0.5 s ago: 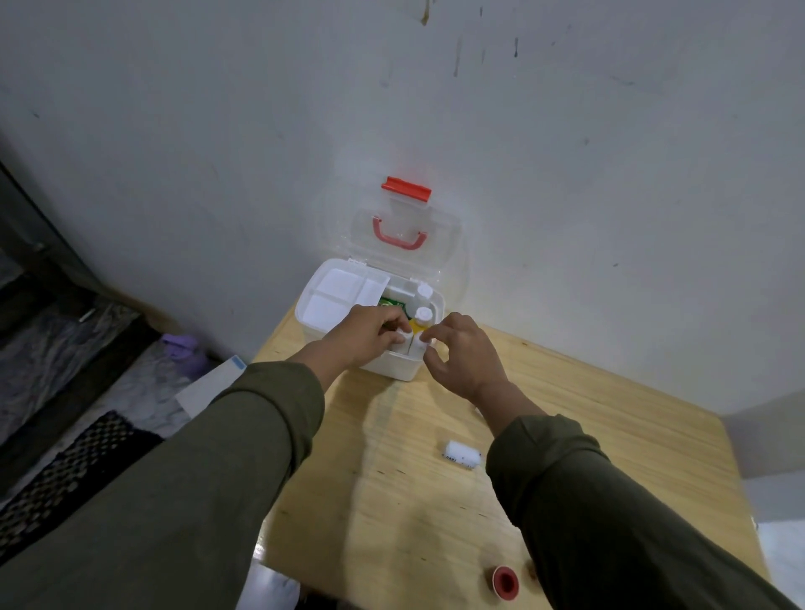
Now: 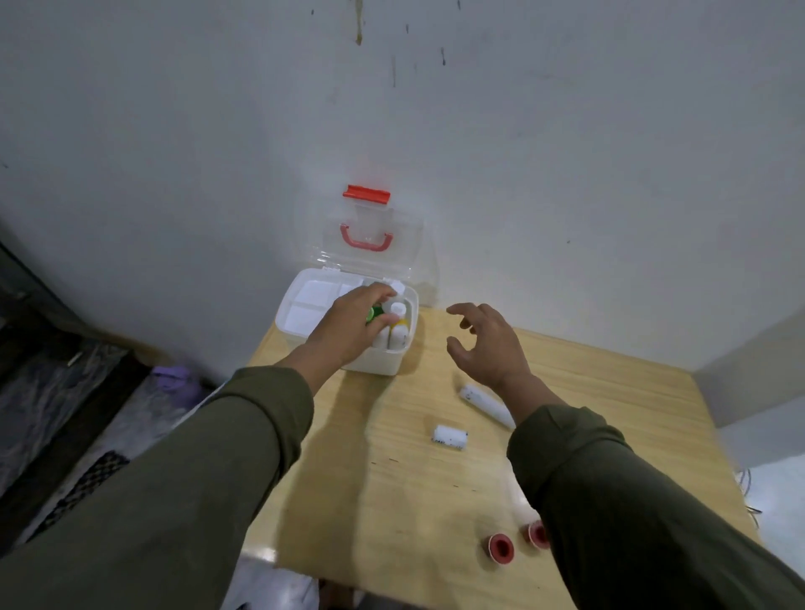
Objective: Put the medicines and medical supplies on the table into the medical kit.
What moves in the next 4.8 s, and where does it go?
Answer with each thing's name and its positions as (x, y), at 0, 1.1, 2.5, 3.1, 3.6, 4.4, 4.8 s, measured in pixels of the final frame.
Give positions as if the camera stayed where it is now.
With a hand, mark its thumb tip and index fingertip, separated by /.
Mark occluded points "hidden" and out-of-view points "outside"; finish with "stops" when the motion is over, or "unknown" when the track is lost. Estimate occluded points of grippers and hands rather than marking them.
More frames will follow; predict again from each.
red tape roll: (499, 548) (498, 542) (299, 267) (305, 277) (311, 280) stops
red tape roll: (537, 535) (550, 544) (329, 276) (320, 289) stops
left hand: (396, 314)/(396, 293) (522, 563)/(514, 509) (307, 277)/(305, 252) (307, 284)/(312, 267) (307, 283)/(310, 265) (384, 310)/(375, 304) (454, 435)/(445, 406)
right hand: (449, 338)/(448, 310) (536, 548)/(524, 507) (319, 283)/(330, 268) (309, 296)/(325, 280) (311, 296)/(328, 276) (459, 348)/(457, 324) (477, 408)/(479, 379)

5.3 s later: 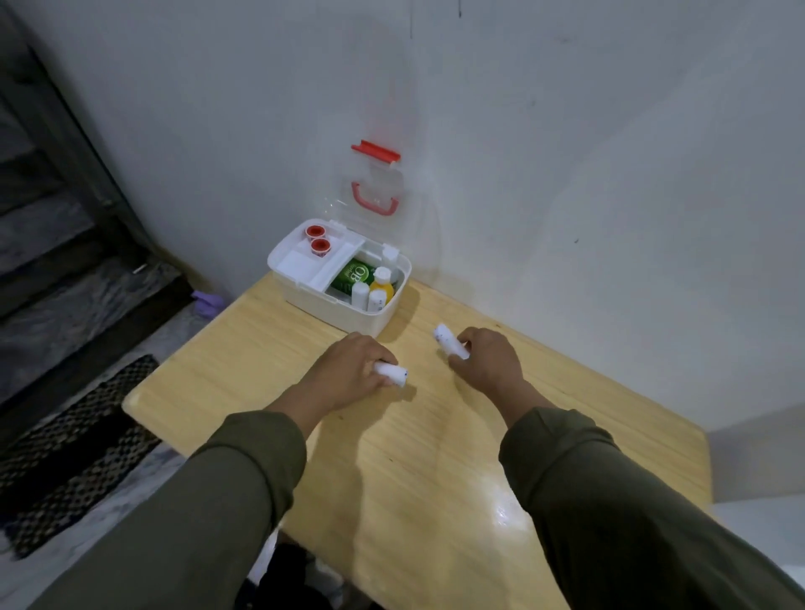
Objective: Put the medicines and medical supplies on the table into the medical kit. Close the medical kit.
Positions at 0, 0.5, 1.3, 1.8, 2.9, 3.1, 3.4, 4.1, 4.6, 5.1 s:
short white bandage roll: (390, 374) (312, 240) (288, 264) (291, 266) (291, 266) hidden hidden hidden hidden hidden
long white bandage roll: (453, 345) (391, 228) (330, 268) (329, 271) (329, 271) hidden hidden hidden hidden hidden
clear medical kit lid with red handle and latch: (375, 196) (375, 196) (375, 196) (375, 196) (345, 229) (341, 254) (342, 262) (344, 266) (355, 255) (359, 249)
left hand: (392, 379)/(397, 361) (313, 248)/(321, 230) (284, 264)/(299, 255) (295, 186)/(298, 177) (287, 188)/(300, 193) (289, 215)/(295, 213) (298, 245)/(300, 220) (304, 252)/(307, 219) (318, 250)/(318, 211) (323, 242)/(328, 206)
right hand: (448, 346)/(460, 352) (384, 240)/(400, 233) (314, 245)/(349, 227) (352, 186)/(375, 180) (367, 243)/(388, 232) (355, 269)/(372, 255) (353, 277)/(372, 269) (315, 297)/(351, 256) (327, 285)/(363, 242) (328, 278)/(366, 235)

